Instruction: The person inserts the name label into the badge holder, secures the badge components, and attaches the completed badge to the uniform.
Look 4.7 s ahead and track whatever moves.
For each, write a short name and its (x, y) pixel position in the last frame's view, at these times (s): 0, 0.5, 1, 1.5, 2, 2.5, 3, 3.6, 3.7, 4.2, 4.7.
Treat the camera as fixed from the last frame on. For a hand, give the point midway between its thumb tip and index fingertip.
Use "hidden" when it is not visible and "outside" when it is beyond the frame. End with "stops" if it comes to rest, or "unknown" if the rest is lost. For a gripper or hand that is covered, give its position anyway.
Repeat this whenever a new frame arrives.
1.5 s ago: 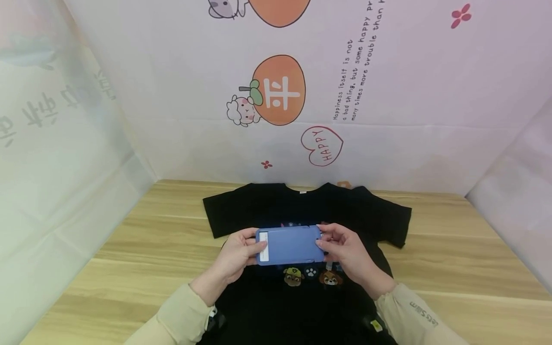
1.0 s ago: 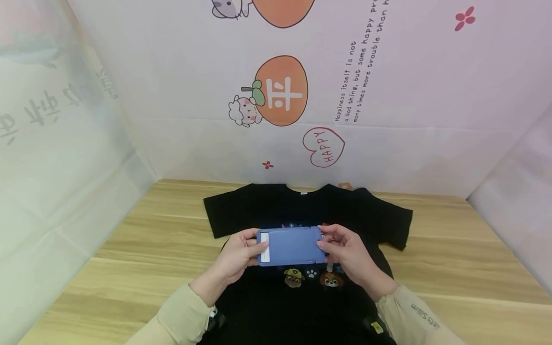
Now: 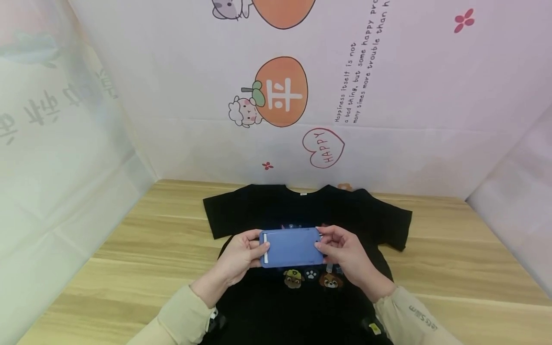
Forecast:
blue badge holder: (292, 247) (293, 249) (291, 249) (289, 251) (289, 251) (284, 250) (278, 251) (271, 251) (271, 251) (277, 248) (281, 250)
left hand: (278, 242) (279, 242) (279, 242) (278, 244) (278, 244) (273, 244) (268, 245) (261, 245) (261, 244) (266, 243) (269, 244)
right hand: (321, 238) (320, 242) (320, 239) (317, 242) (318, 240) (339, 227) (339, 229) (335, 242) (334, 244) (334, 247) (333, 250)

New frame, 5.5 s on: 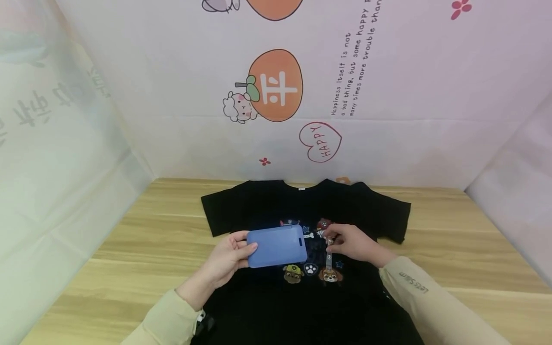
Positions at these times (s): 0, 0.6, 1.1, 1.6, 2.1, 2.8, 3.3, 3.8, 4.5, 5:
blue badge holder: (277, 246) (279, 245) (283, 244) (284, 243) (283, 242) (283, 242) (282, 241) (287, 255) (294, 259) (294, 268)
metal badge clip with clear strap: (329, 249) (328, 244) (323, 239) (319, 234) (317, 233) (316, 234) (312, 233) (305, 235) (299, 244) (299, 248)
left hand: (266, 241) (268, 240) (272, 239) (272, 238) (272, 238) (272, 238) (270, 237) (274, 241) (282, 241) (297, 250)
right hand: (330, 244) (333, 233) (330, 229) (327, 225) (325, 225) (322, 225) (320, 223) (312, 223) (308, 230) (309, 231)

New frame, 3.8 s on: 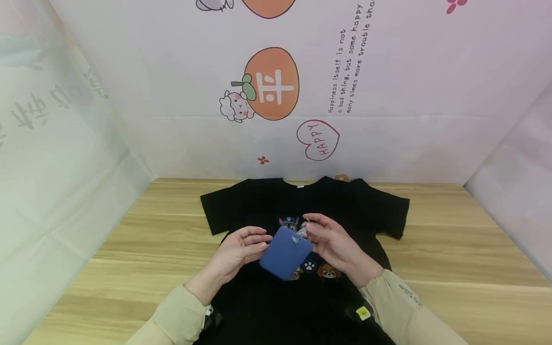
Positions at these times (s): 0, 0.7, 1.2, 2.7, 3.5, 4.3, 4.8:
blue badge holder: (285, 253) (292, 257) (292, 266) (287, 270) (284, 275) stops
metal badge clip with clear strap: (303, 233) (296, 241) stops
left hand: (272, 239) (280, 239) (295, 248) (299, 253) (300, 256) stops
right hand: (310, 221) (306, 228) (306, 229) (298, 235) stops

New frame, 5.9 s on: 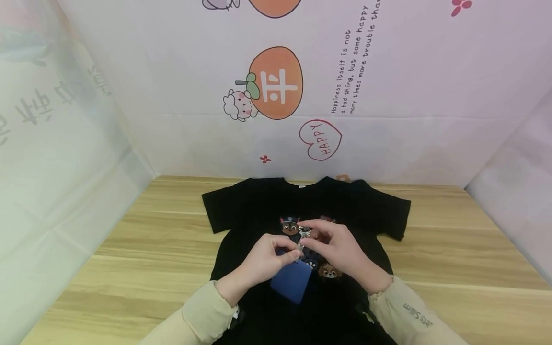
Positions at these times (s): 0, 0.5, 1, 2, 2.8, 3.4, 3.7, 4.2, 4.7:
blue badge holder: (292, 280) (298, 275) (311, 278) (315, 271) (317, 271) (313, 286) (316, 287) (309, 282) (306, 281)
metal badge clip with clear strap: (303, 241) (303, 237) (310, 240) (317, 238) (316, 243) (319, 244) (320, 242) (321, 245) (319, 247)
left hand: (306, 254) (310, 250) (318, 253) (316, 231) (318, 230) (330, 239) (333, 244) (333, 245) (331, 248)
right hand: (305, 235) (315, 232) (320, 232) (327, 230) (328, 237) (324, 232) (324, 233) (324, 232) (331, 239)

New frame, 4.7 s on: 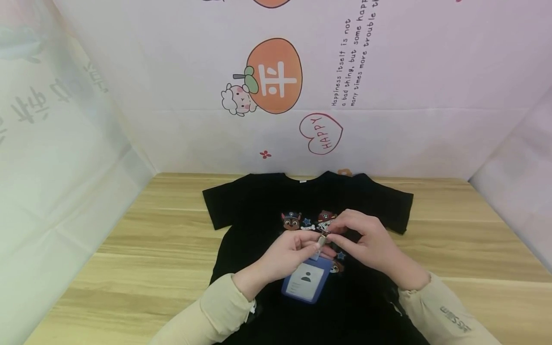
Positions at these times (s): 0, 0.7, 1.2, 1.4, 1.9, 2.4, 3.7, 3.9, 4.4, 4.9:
blue badge holder: (307, 278) (312, 278) (313, 279) (312, 280) (310, 288) (307, 289) (304, 289) (310, 287) stops
metal badge clip with clear strap: (320, 243) (319, 246) (316, 244) (317, 245) (315, 247) (312, 249) (308, 249) (313, 246) stops
left hand: (332, 244) (324, 234) (320, 232) (321, 231) (319, 231) (317, 234) (314, 236) (316, 232) stops
right hand: (332, 236) (329, 234) (330, 236) (331, 236) (329, 236) (326, 238) (320, 239) (324, 234) stops

